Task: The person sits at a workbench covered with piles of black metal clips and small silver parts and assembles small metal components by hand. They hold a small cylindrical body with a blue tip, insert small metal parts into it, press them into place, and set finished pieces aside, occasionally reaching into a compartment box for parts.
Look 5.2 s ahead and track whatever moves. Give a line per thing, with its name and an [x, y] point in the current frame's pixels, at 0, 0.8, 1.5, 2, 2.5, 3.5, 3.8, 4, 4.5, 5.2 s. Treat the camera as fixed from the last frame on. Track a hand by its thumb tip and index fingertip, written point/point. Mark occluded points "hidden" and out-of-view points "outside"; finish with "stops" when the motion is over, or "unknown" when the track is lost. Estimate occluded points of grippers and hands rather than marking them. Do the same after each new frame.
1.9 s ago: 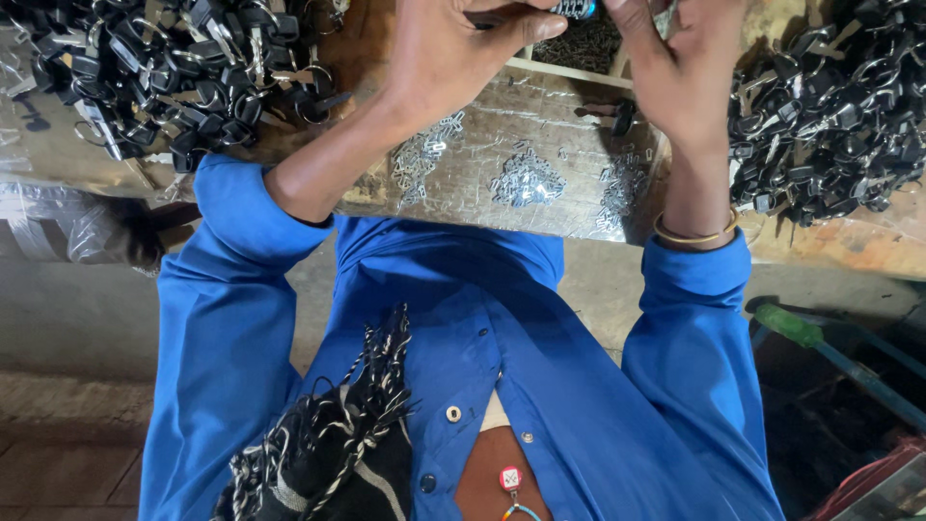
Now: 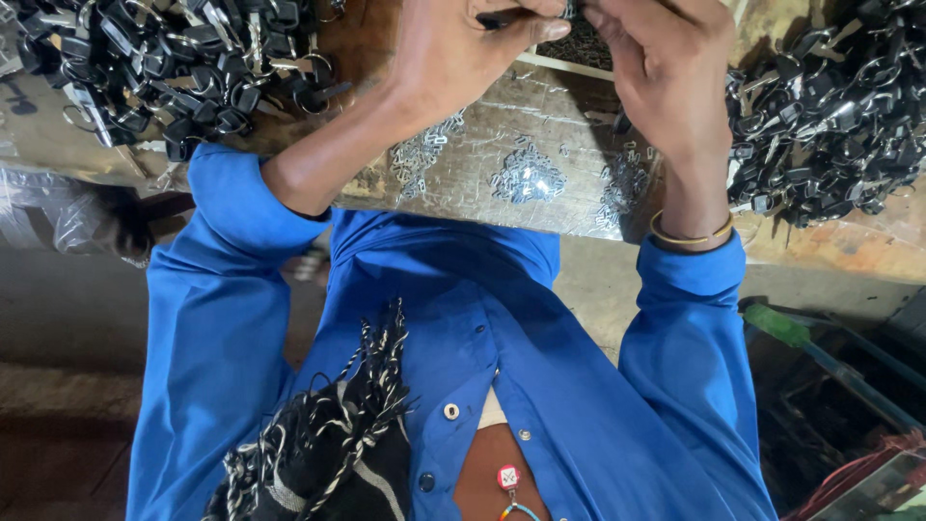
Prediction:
small metal lock cylinder with blue tip: [569, 9] [572, 7] [572, 8] [543, 58] [509, 116] [461, 235] [465, 235] [467, 235] [471, 229] [479, 227]
black-headed keys on a ring: [613, 120] [613, 120] [613, 120] [613, 120] [587, 140] stops
right hand: [608, 17]/[597, 6] [596, 1]/outside [599, 10]/[595, 0] [661, 36]/[671, 41] [598, 158]/[600, 134] [520, 248]/[536, 233] [521, 250]/[540, 230] [537, 247]/[543, 242] [546, 230]/[545, 222] [491, 238]/[507, 217]

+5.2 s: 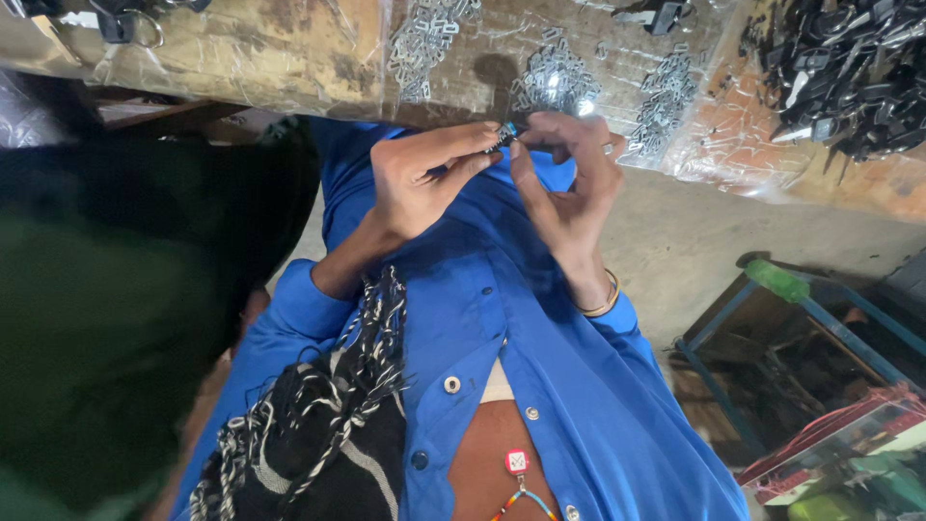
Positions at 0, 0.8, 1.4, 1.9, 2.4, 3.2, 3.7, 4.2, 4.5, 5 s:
left hand: [487, 157]/[488, 131] [490, 159]/[489, 139] [477, 156]/[470, 131] [483, 157]/[478, 134] [479, 161]/[469, 139] [482, 154]/[474, 130] [483, 161]/[482, 142] [478, 154]/[468, 131] [480, 151]/[470, 128] [481, 152]/[482, 130]
right hand: [517, 152]/[539, 123] [521, 158]/[535, 137] [552, 165]/[555, 156] [507, 148]/[532, 134] [606, 132]/[624, 105] [515, 154]/[523, 149] [517, 156]/[524, 141] [562, 148]/[572, 142] [556, 155]/[561, 149] [505, 151]/[518, 140]

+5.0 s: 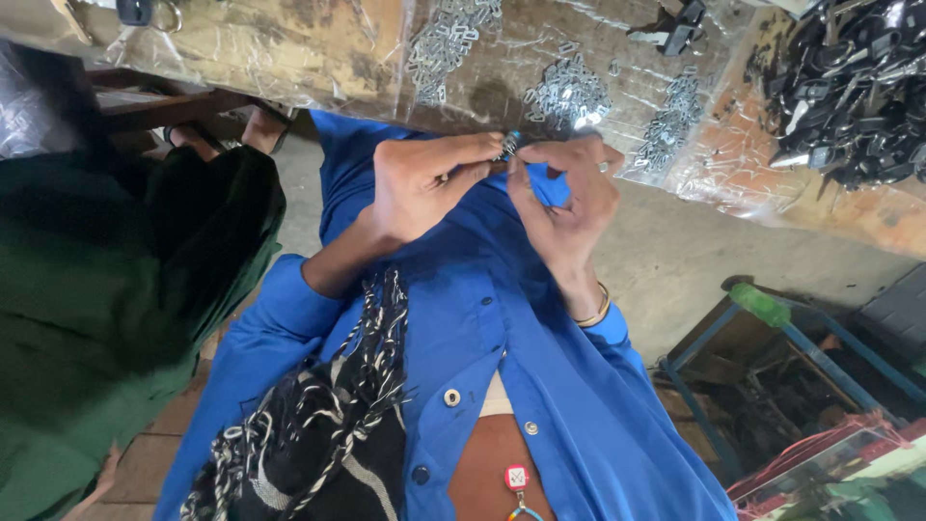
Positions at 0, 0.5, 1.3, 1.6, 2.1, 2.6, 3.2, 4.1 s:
small metal lock cylinder with blue tip: [508, 146] [459, 136] [482, 131] [489, 135] [420, 121] [456, 128] [466, 142] [482, 165]
black-headed keys on a ring: [676, 30] [676, 30] [676, 30] [676, 30] [676, 30] [676, 30] [676, 30] [523, 171]
left hand: [489, 167]/[492, 144] [450, 156]/[440, 132] [472, 152]/[466, 126] [463, 156]/[470, 136] [415, 143]/[402, 122] [451, 153]/[441, 129] [470, 181]/[475, 163] [462, 163]/[416, 153]
right hand: [514, 166]/[529, 156] [493, 160]/[511, 129] [499, 155]/[503, 142] [491, 158]/[504, 136] [467, 148]/[460, 111] [481, 150]/[473, 133] [480, 189]/[502, 161] [507, 189]/[515, 168]

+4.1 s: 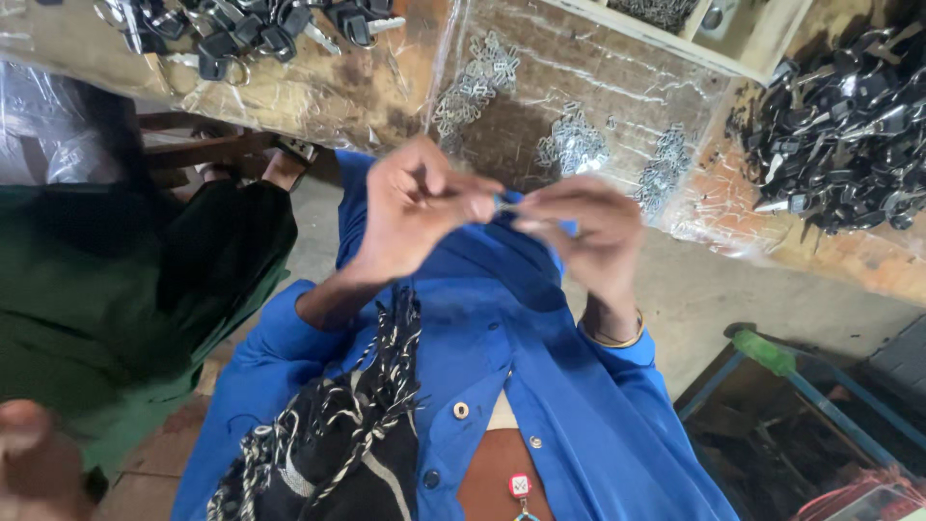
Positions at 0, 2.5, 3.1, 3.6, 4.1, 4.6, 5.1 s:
small metal lock cylinder with blue tip: [496, 204] outside outside outside outside outside outside
black-headed keys on a ring: [532, 211] [675, 85] stops
left hand: [479, 202]/[438, 192] outside outside outside outside outside outside
right hand: [518, 227]/[526, 208] outside outside outside outside outside outside

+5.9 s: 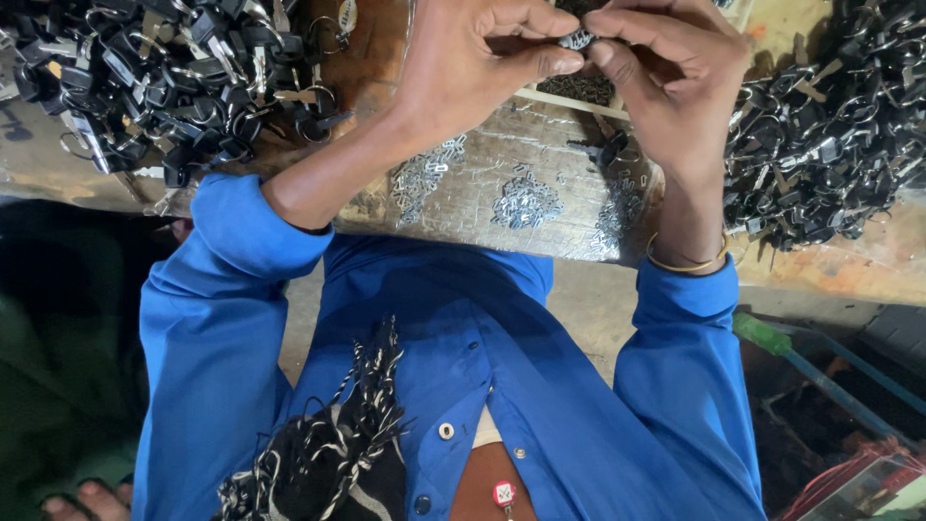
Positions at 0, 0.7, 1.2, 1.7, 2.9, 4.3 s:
left hand: [565, 58]/[565, 23] [569, 65]/[567, 36] [568, 70]/[561, 44] [571, 65]/[556, 52] [562, 62]/[563, 20] [568, 61]/[564, 29]
right hand: [595, 44]/[601, 17] [596, 55]/[596, 38] [580, 50]/[585, 37] [578, 57]/[581, 29] [596, 50]/[607, 34] [604, 33]/[616, 20]

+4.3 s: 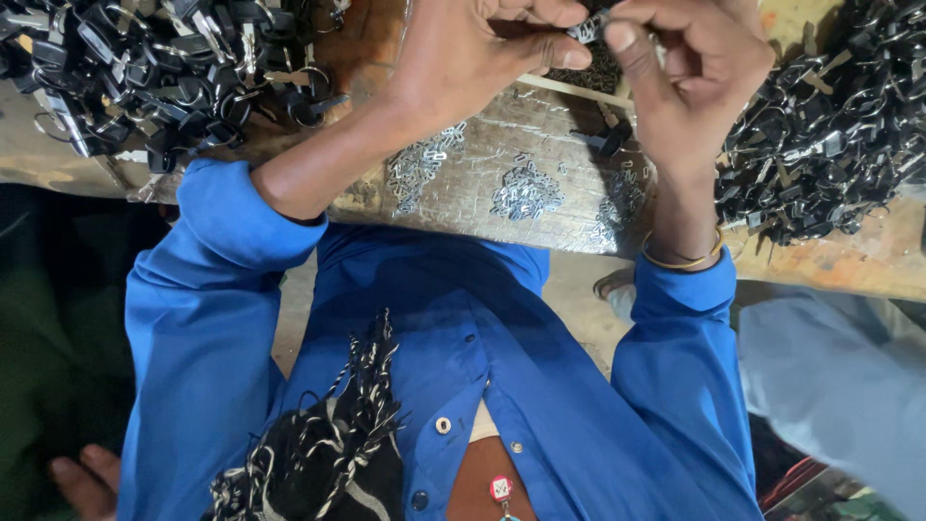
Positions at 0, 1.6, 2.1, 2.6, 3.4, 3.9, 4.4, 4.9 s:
right hand: [617, 20]/[630, 7] [604, 29]/[606, 19] [607, 51]/[623, 30] [632, 18]/[630, 13] unknown

